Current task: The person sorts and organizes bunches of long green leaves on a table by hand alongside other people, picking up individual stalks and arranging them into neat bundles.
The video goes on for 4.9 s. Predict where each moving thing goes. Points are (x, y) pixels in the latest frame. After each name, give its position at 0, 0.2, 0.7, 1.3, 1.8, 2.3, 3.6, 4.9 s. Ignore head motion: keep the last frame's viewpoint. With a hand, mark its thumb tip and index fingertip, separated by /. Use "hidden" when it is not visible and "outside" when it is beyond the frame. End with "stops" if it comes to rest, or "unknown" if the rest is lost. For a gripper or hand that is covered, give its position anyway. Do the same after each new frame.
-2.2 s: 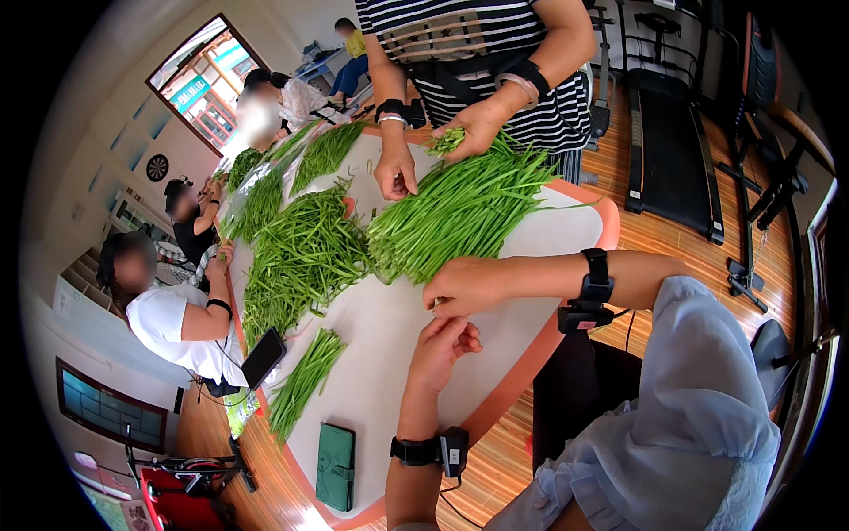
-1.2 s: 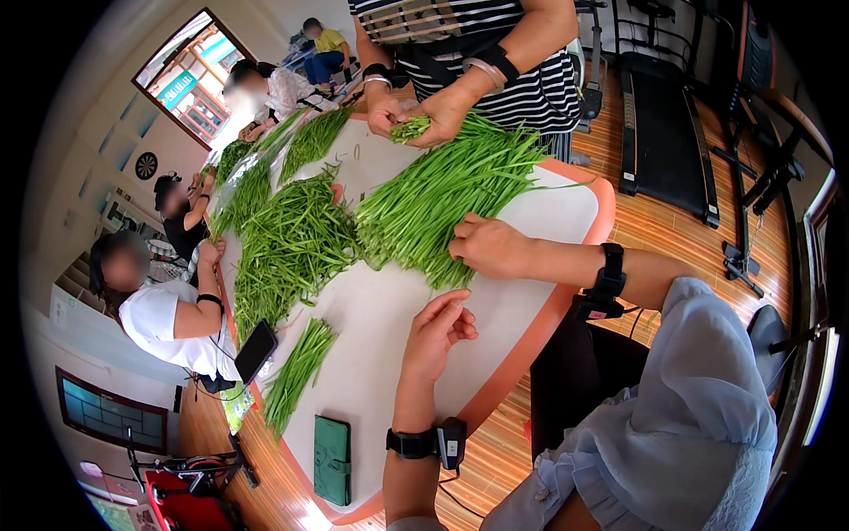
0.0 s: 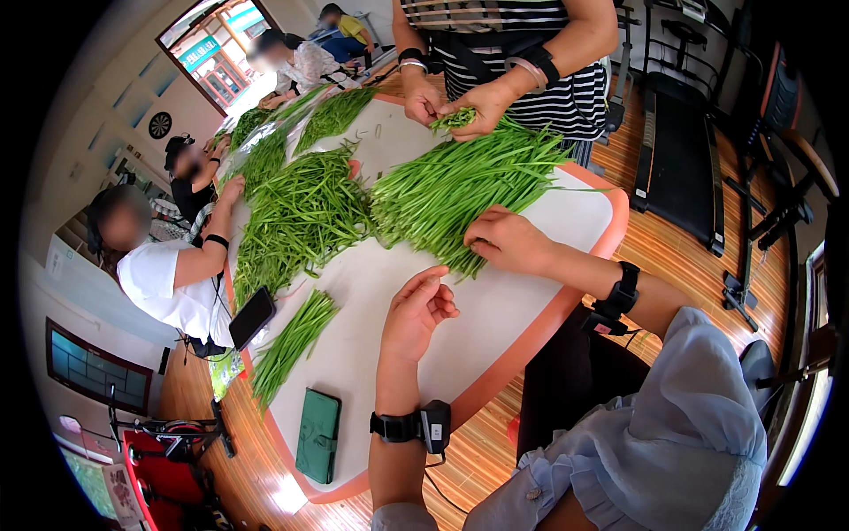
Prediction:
bunch of long green chives: hidden hidden (439, 296) (443, 345) (448, 342) (405, 326) (431, 330) (421, 339)
left hand: (433, 281)/(444, 270) (431, 277)/(441, 266) (390, 275)/(404, 269) (411, 278)/(418, 267) (423, 270)/(430, 261) (353, 275)/(361, 267) (402, 270)/(413, 256) (379, 269)/(398, 255)
right hand: (480, 248)/(475, 245) (471, 242)/(468, 236) (495, 316)/(488, 313) (478, 245)/(476, 242) (444, 276)/(438, 264) (485, 252)/(487, 248) (456, 243)/(457, 238) (451, 252)/(436, 236)

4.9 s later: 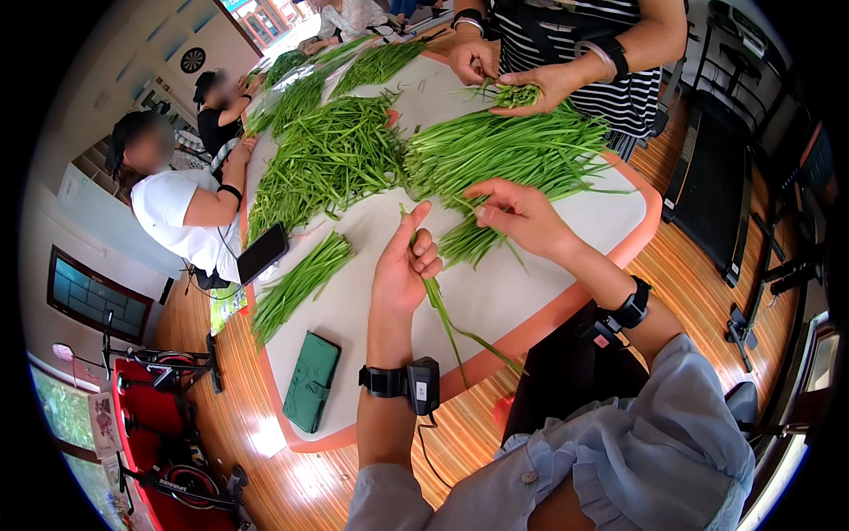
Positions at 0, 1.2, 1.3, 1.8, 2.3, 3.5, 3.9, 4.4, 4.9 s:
short green chive leaf piece: hidden hidden hidden hidden hidden hidden (501, 215) (540, 171) (578, 143)
left hand: (406, 218)/(427, 208) (401, 220)/(418, 228) (399, 218)/(415, 226) (399, 219)/(412, 227) (420, 222)/(439, 225) (409, 218)/(425, 214) (407, 222)/(421, 218) stops
right hand: (483, 214)/(470, 195) (451, 257)/(448, 253) (452, 283)/(446, 278) (456, 278)/(459, 277) (418, 182)/(429, 174) (512, 213)/(509, 207) (504, 220)/(505, 215) (559, 184)/(554, 187) (593, 156)/(585, 162)

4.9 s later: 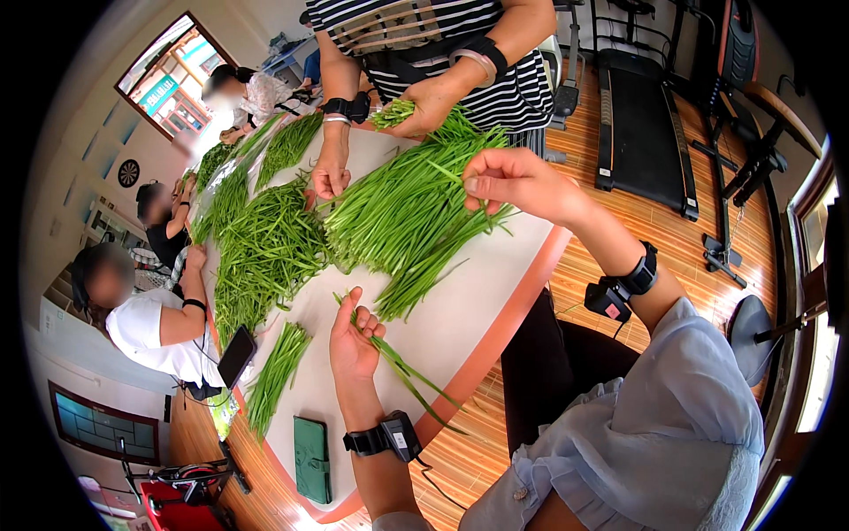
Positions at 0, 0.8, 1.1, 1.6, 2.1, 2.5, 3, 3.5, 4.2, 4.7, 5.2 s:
bunch of long green chives: (390, 354) (392, 350) (397, 354) (392, 355) (390, 351) (394, 349) (386, 347) (392, 352) (390, 353) (402, 393) (398, 357)
short green chive leaf piece: (454, 177) (260, 196) hidden hidden hidden hidden hidden hidden hidden hidden hidden
left hand: (348, 298)/(358, 292) (355, 296)/(367, 289) (357, 296)/(369, 290) (338, 297)/(357, 289) (340, 297)/(358, 287) (358, 295)/(367, 283) (337, 299)/(344, 288) (345, 296)/(353, 283) (351, 300)/(360, 287) (327, 300)/(338, 286) (358, 295)/(370, 285)
right hand: (471, 183)/(469, 191) (278, 200)/(275, 197) (373, 246)/(377, 243) (426, 295)/(421, 289) (415, 291)/(415, 286) (376, 295)/(377, 296) (437, 274)/(436, 275) (447, 250)/(444, 248) (428, 248)/(426, 247) (280, 384)/(269, 363) (392, 292)/(376, 274)

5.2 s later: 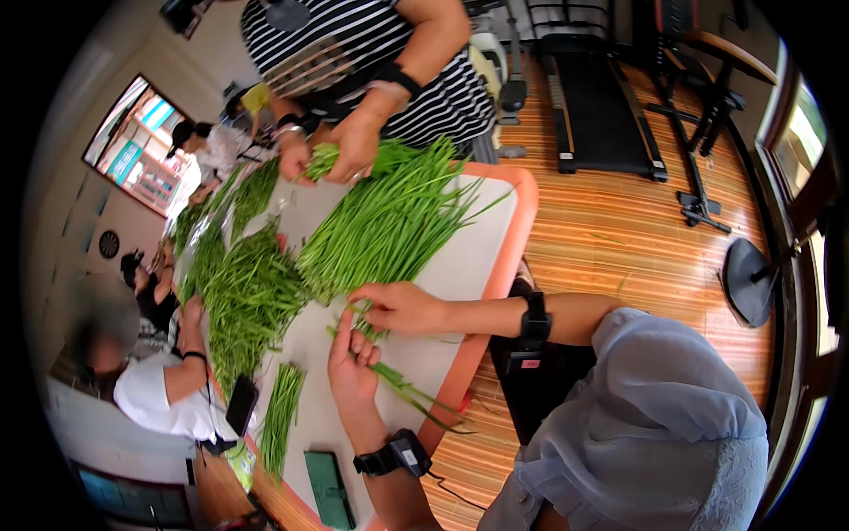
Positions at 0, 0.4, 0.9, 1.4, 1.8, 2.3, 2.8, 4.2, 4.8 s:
left hand: (340, 324)/(350, 312) (341, 324)/(353, 319) (325, 333)/(330, 323) (334, 330)/(335, 316) (341, 322)/(348, 311) (340, 324)/(352, 318) (327, 329)/(337, 322) (314, 333)/(324, 325) (328, 330)/(335, 320)
right hand: (371, 315)/(353, 301) (373, 328)/(354, 313) (388, 296)/(388, 291) (370, 290)/(369, 285) (361, 315)/(358, 309) (360, 318)/(364, 314) (346, 313)/(356, 310) (376, 330)/(379, 324) (391, 287)/(387, 285)

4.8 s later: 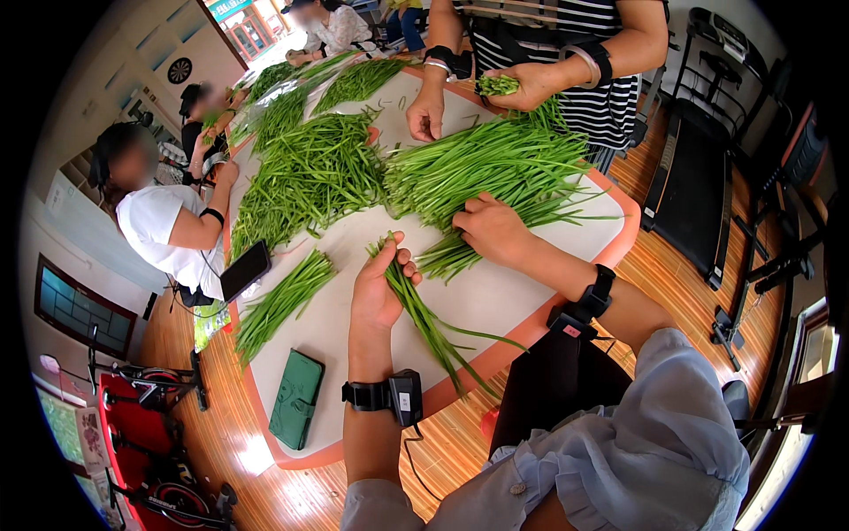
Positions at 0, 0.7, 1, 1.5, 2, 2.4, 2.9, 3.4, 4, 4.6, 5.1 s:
left hand: (390, 241)/(401, 235) (389, 240)/(401, 233) (380, 238)/(389, 231) (391, 244)/(401, 234) (396, 244)/(401, 232) (396, 240)/(406, 232) (392, 238)/(403, 231) (397, 239)/(406, 231) (365, 237)/(376, 233) (395, 239)/(408, 230) (397, 238)/(411, 233)
right hand: (469, 233)/(464, 229) (430, 259)/(432, 253) (478, 257)/(481, 258) (457, 244)/(452, 244) (454, 233)/(452, 227) (439, 248)/(439, 242) (427, 244)/(428, 241) (421, 245)/(417, 248) (486, 268)/(491, 269) (457, 246)/(459, 243) (460, 265)/(461, 266)

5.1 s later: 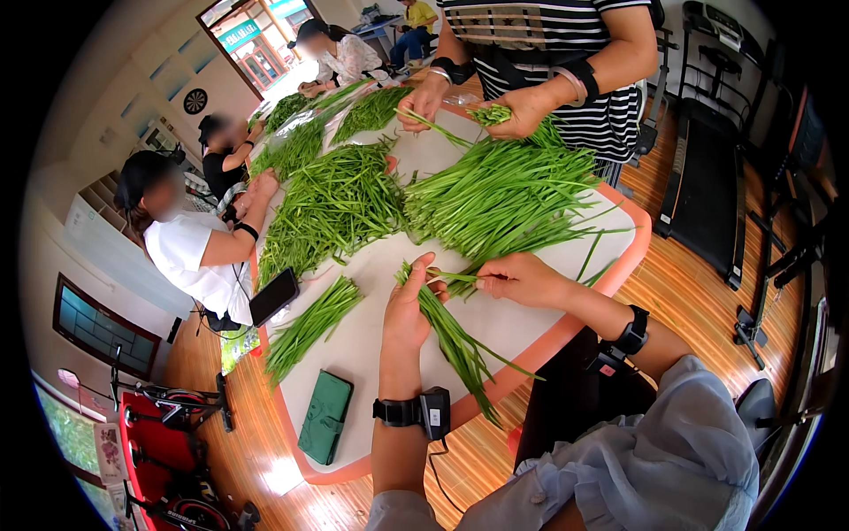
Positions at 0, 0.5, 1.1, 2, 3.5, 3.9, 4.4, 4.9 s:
left hand: (418, 263)/(432, 257) (409, 261)/(422, 257) (419, 268)/(428, 260) (415, 265)/(420, 255) (423, 267)/(432, 256) (410, 263)/(422, 261) (399, 264)/(410, 258) (405, 264)/(414, 256)
right hand: (479, 285)/(481, 287) (490, 305)/(496, 307) (478, 264)/(475, 262) (459, 262)/(459, 255) (464, 267)/(461, 263) (483, 273)/(482, 270) (471, 274)/(469, 270) (470, 264)/(467, 261)

